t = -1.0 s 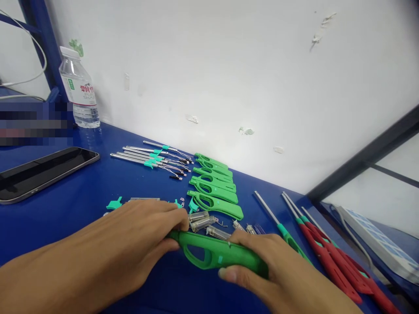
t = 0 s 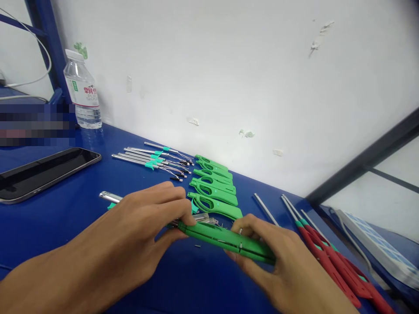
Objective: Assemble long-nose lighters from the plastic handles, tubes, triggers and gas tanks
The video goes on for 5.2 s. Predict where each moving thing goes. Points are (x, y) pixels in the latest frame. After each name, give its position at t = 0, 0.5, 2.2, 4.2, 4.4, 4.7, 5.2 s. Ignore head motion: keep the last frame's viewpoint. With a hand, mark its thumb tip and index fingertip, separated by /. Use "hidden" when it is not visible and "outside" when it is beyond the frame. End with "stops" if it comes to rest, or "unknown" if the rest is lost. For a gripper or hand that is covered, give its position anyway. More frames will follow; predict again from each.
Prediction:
green long-nose lighter body with metal tube: (200, 235) (201, 231) (191, 260) (196, 274) stops
green plastic handle cover half: (224, 235) (225, 232) (213, 260) (220, 243) stops
right hand: (233, 249)/(232, 244) (215, 249)/(219, 230) (198, 288)/(197, 254) (207, 260)/(194, 236) (208, 258)/(193, 239) (207, 258)/(193, 239) (206, 259)/(189, 232)

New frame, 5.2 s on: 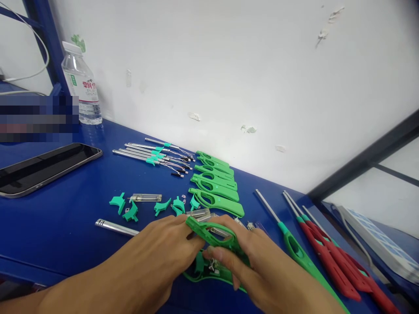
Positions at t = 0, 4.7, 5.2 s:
green long-nose lighter body with metal tube: (198, 268) (189, 265) (189, 265)
green plastic handle cover half: (223, 237) (211, 267) (211, 266)
right hand: (208, 253)/(191, 227) (203, 295)/(195, 261) (195, 301)/(195, 260)

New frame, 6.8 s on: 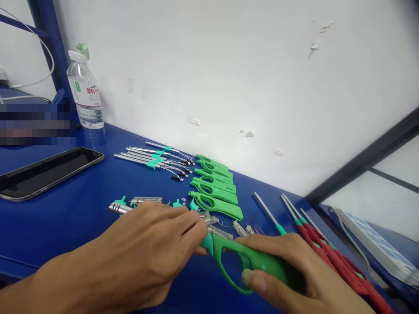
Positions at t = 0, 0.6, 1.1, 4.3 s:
green long-nose lighter body with metal tube: (219, 251) (210, 256) (202, 225) (195, 277)
green plastic handle cover half: (255, 263) (250, 272) (240, 241) (200, 276)
small screwdriver with clear purple and red handle: (259, 230) (259, 230) hidden (295, 217)
left hand: (176, 233)/(191, 252) (177, 235)/(176, 261) (169, 201)/(200, 205) (186, 237)/(194, 245)

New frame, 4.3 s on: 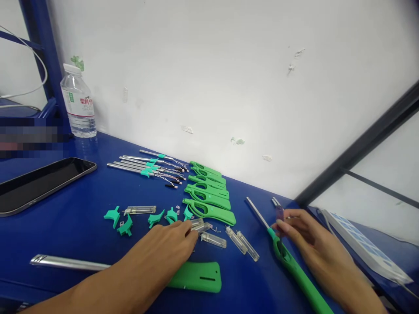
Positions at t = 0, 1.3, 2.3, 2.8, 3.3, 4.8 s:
green long-nose lighter body with metal tube: (177, 276) (177, 276) (177, 276) (177, 276) (177, 276) (134, 271)
green plastic handle cover half: (190, 276) (190, 276) (190, 276) (190, 276) (190, 276) (150, 261)
small screwdriver with clear purple and red handle: (280, 220) (265, 221) (251, 217) (250, 218) (255, 222) (239, 254)
tiny dark screw: hidden hidden (210, 243) (211, 243) (215, 250) hidden
left hand: (180, 246)/(188, 253) (180, 261)/(193, 258) (200, 236)/(201, 251) (200, 237)/(202, 251) (204, 244)/(204, 258) (212, 277)/(215, 274)
right hand: (278, 220)/(277, 217) (264, 214)/(260, 200) (256, 209)/(266, 193) (255, 215)/(270, 192) (261, 217)/(277, 194) (239, 247)/(229, 237)

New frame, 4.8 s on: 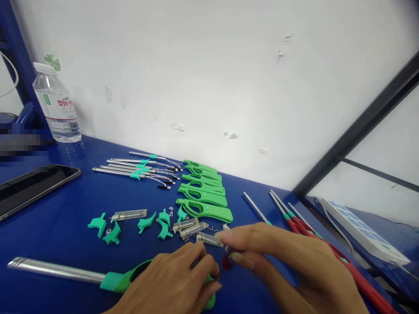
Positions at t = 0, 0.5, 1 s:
small screwdriver with clear purple and red handle: (228, 260) (237, 265) (245, 255)
right hand: (228, 251)/(215, 242) (216, 269)/(230, 263) (224, 249)/(250, 266)

